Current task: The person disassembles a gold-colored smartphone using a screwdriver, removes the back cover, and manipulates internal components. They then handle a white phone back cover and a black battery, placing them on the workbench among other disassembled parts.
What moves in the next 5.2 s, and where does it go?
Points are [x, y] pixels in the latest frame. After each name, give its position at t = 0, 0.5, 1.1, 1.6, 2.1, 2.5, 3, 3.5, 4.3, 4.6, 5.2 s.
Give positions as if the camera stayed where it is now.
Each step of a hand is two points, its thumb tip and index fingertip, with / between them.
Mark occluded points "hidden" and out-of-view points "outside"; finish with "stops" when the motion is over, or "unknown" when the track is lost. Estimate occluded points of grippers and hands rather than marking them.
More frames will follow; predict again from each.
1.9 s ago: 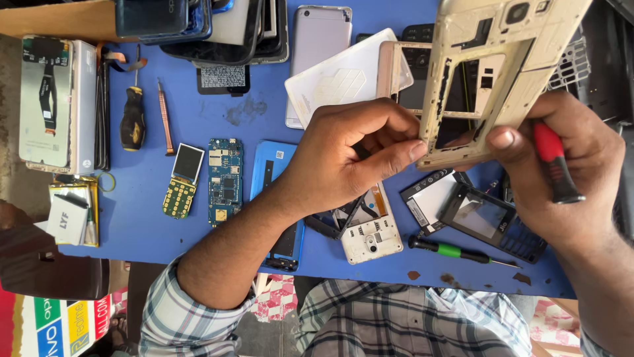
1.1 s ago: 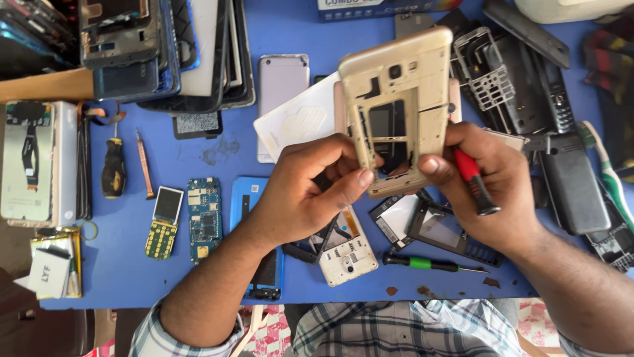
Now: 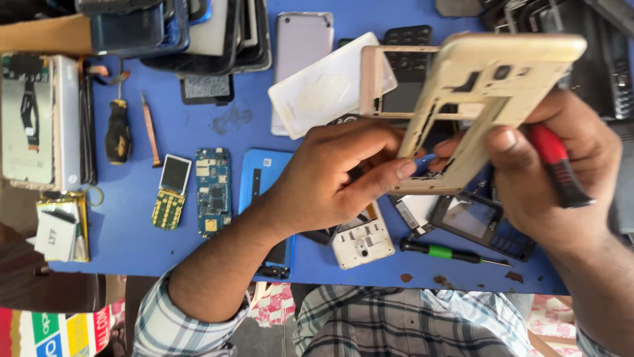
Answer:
gold smartphone housing: [480, 109] [392, 47] [421, 43] [436, 34] [437, 31] [410, 27] [401, 20] [404, 53] [434, 113] [442, 121] [419, 127]
red and black screwdriver: [550, 149] [498, 198] [408, 255] [468, 262] [568, 260] outside [566, 313] [577, 292] outside [555, 310] [470, 63]
green and black screwdriver: [448, 253] [448, 253] [448, 253] [448, 253] [448, 253] [448, 253] [448, 253] [448, 253] [599, 293] [525, 296] [619, 287]
white phone chassis: [359, 233] [359, 233] [354, 233] [398, 262] [469, 219] [507, 290] [483, 268] [478, 236] [483, 233] stops
black keypad phone midframe: [325, 230] [325, 230] [325, 230] [353, 223] [362, 204] stops
left hand: [411, 171]/[404, 161] [319, 95]/[335, 90] [330, 94]/[332, 84] [341, 101]/[351, 93] [343, 95]/[353, 90] [354, 93]/[366, 96] [374, 90]/[380, 94] [379, 104]/[385, 110] [408, 118]/[372, 126] [453, 228]/[455, 186] [394, 117]/[385, 114]
right hand: [496, 125]/[494, 126] [413, 227]/[432, 191] [383, 273]/[368, 256] [425, 308]/[415, 282] [514, 306]/[499, 273] outside [546, 341]/[545, 331] [535, 310]/[529, 293] [624, 321]/outside [515, 333]/[510, 304] [619, 329]/[599, 249]

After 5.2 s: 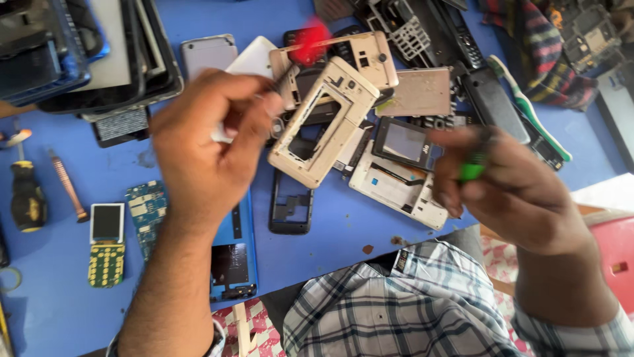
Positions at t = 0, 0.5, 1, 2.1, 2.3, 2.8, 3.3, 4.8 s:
red and black screwdriver: [309, 45] [69, 108] outside hidden hidden hidden [108, 250] [108, 250]
green and black screwdriver: [472, 171] [482, 165] [432, 147] [476, 199] [480, 203] [484, 200] [479, 197] [469, 191]
white phone chassis: [401, 186] [401, 186] [401, 186] [417, 184] [418, 183] [416, 184] [418, 186] [414, 189]
left hand: [273, 99]/[265, 99] [55, 167]/[24, 180] outside [404, 193]/[403, 144] [403, 204]/[400, 145] [400, 204]/[401, 140] [404, 215]/[401, 143] [405, 215]/[401, 151]
right hand: [477, 191]/[442, 143] [463, 172]/[462, 162] [425, 160]/[415, 155] [477, 182]/[533, 156] [484, 182]/[539, 162] [484, 184]/[540, 160] [478, 180]/[529, 162] [469, 182]/[508, 152]

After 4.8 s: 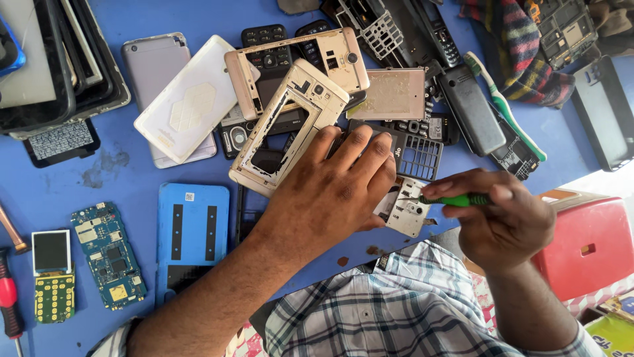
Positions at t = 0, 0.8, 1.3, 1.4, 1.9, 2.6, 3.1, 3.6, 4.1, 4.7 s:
green and black screwdriver: [451, 200] [459, 194] [479, 190] [475, 190] [472, 185] [476, 199] [474, 189] [469, 183] [461, 183] [471, 182]
left hand: [383, 232]/[382, 163] [380, 232]/[385, 159] [389, 234]/[389, 162] [396, 219]/[399, 177] [392, 211]/[392, 208] [386, 210]/[384, 207] [386, 208]/[382, 205] [384, 206]/[380, 205] [382, 207]/[377, 208] [385, 207]/[385, 201]
right hand: [452, 206]/[497, 185] [462, 206]/[511, 171] [478, 198]/[541, 165] [474, 198]/[532, 168] [470, 190]/[524, 158] [474, 203]/[536, 180] [473, 195]/[526, 164] [468, 187]/[514, 157] [460, 184]/[504, 157] [476, 182]/[519, 157]

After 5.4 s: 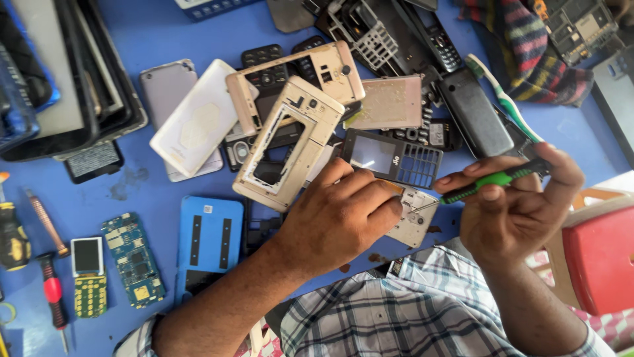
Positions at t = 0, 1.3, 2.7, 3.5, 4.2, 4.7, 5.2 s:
green and black screwdriver: [483, 183] [387, 60] [385, 41] [394, 41] [401, 58] [401, 58] [390, 52]
white phone chassis: [396, 211] [374, 198] stops
left hand: [389, 214]/[392, 210] [289, 114]/[291, 104] [289, 109]/[304, 102] [286, 113]/[304, 100] [285, 111]/[309, 108] [274, 111]/[311, 112] [279, 113]/[310, 116]
right hand: [496, 186]/[538, 153] [405, 59]/outside [400, 27]/outside [414, 34]/outside [417, 58]/outside [417, 59]/[432, 2] [384, 57]/[394, 20]

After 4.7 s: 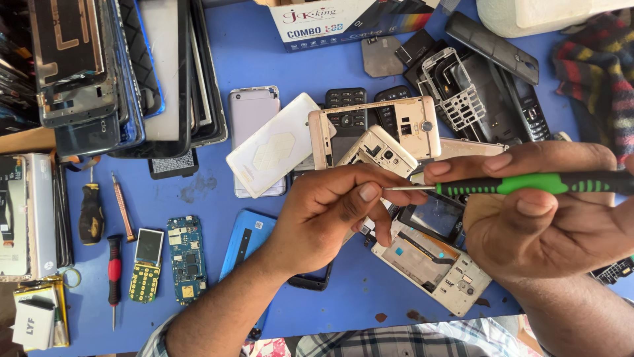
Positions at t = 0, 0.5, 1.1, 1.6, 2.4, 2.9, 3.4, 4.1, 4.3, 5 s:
gold smartphone housing: [371, 164] [371, 164] [371, 164] [371, 164] [371, 164] [354, 195] [364, 195] [365, 191] [363, 176] [347, 142]
green and black screwdriver: [515, 184] [505, 177] [502, 183] [488, 177] [488, 121] [479, 123] [460, 123] [485, 113] [497, 109] [473, 115]
left hand: [369, 187]/[398, 190] [372, 189]/[396, 192] [387, 201]/[407, 203] [393, 207]/[404, 200] [331, 149]/[324, 139] [336, 154]/[310, 174] [352, 178]/[317, 170] [348, 199]/[341, 187] [344, 185]/[347, 181] [358, 176]/[362, 162]
right hand: [540, 204]/[557, 136] [503, 189]/[513, 143] [461, 199]/[458, 185] [448, 183]/[553, 128] [466, 125]/[561, 79] [462, 130]/[546, 85] [443, 127]/[510, 79] [471, 109]/[536, 64] [489, 108]/[550, 69] [493, 98]/[512, 65]

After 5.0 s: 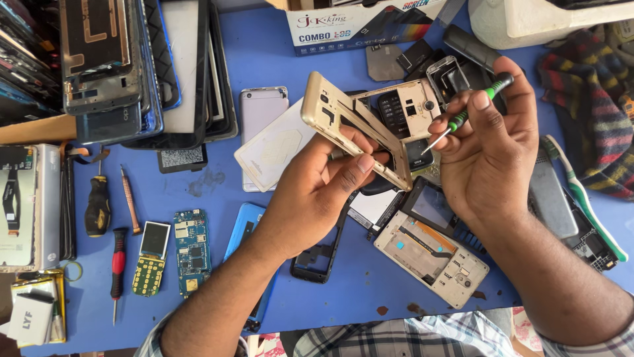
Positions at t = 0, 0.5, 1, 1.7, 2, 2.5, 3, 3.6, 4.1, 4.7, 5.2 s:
gold smartphone housing: [357, 132] [365, 132] [365, 154] [330, 146] [340, 148] [346, 176] [350, 182] [340, 163] [337, 154] [323, 151] [321, 151]
green and black screwdriver: [468, 112] [475, 111] [467, 120] [458, 121] [458, 120] [460, 123] [460, 119] [457, 120] [456, 119] [438, 136] [434, 137]
left hand: [368, 160]/[370, 150] [363, 159]/[369, 149] [353, 152]/[364, 121] [357, 153]/[334, 126] [366, 157]/[341, 121] [364, 183]/[358, 139] [355, 184]/[361, 146] [356, 147]/[345, 127] [352, 142]/[339, 126] [324, 127]/[318, 124] [314, 125]/[314, 122]
right hand: [485, 95]/[500, 68] [492, 97]/[503, 68] [487, 105]/[495, 71] [471, 103]/[475, 78] [473, 100]/[478, 75] [477, 105]/[483, 72] [475, 103]/[486, 71] [469, 105]/[483, 70] [469, 105]/[479, 72] [449, 122]/[451, 86] [443, 121]/[442, 89]

